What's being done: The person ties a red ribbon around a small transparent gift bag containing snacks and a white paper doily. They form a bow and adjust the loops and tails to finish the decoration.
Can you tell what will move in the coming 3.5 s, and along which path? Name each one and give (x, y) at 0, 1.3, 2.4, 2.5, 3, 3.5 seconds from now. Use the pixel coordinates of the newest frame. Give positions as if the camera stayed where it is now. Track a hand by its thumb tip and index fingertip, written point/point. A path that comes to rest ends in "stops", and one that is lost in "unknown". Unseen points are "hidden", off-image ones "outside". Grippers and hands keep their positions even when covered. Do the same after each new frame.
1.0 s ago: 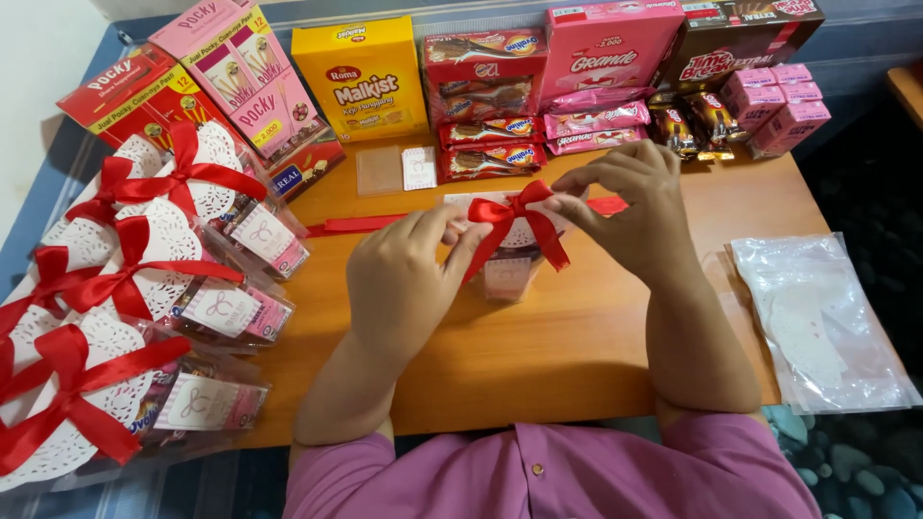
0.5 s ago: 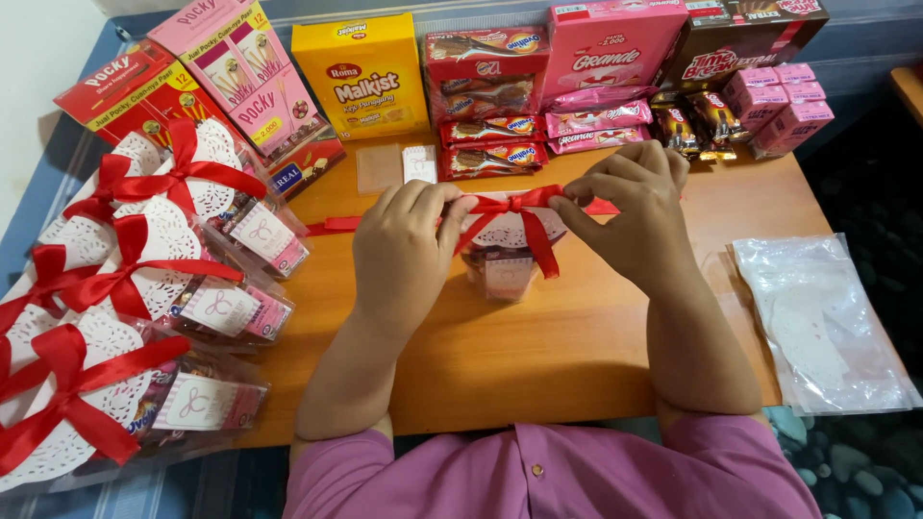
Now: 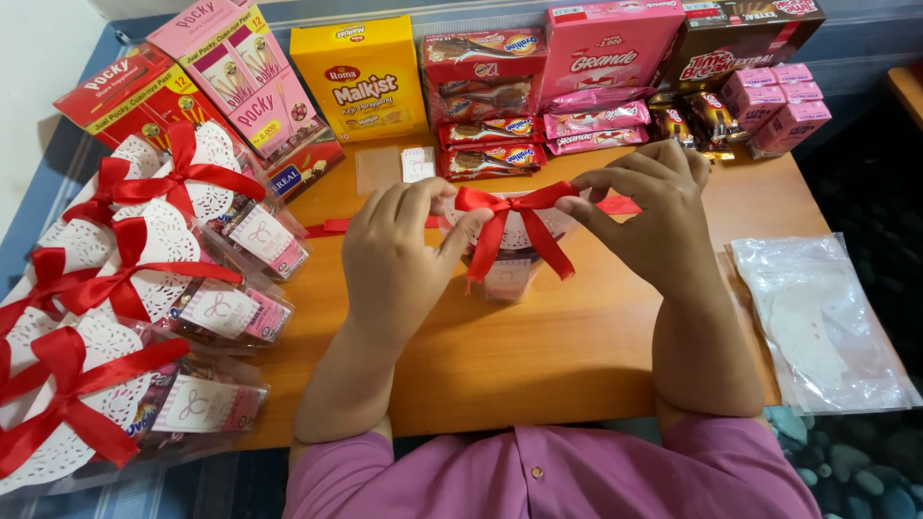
transparent snack gift bag with white doily and red bow: (509, 245) (508, 247) (504, 216) (505, 218) (511, 235) (516, 263)
left hand: (484, 210)/(449, 191) (468, 200)/(453, 180) (485, 279)/(441, 199) (498, 290)/(461, 216) (502, 298)/(482, 261) (492, 311)/(469, 285)
right hand: (565, 198)/(577, 186) (576, 183)/(585, 165) (527, 267)/(534, 207) (514, 273)/(526, 224) (522, 284)/(524, 247) (520, 305)/(518, 277)

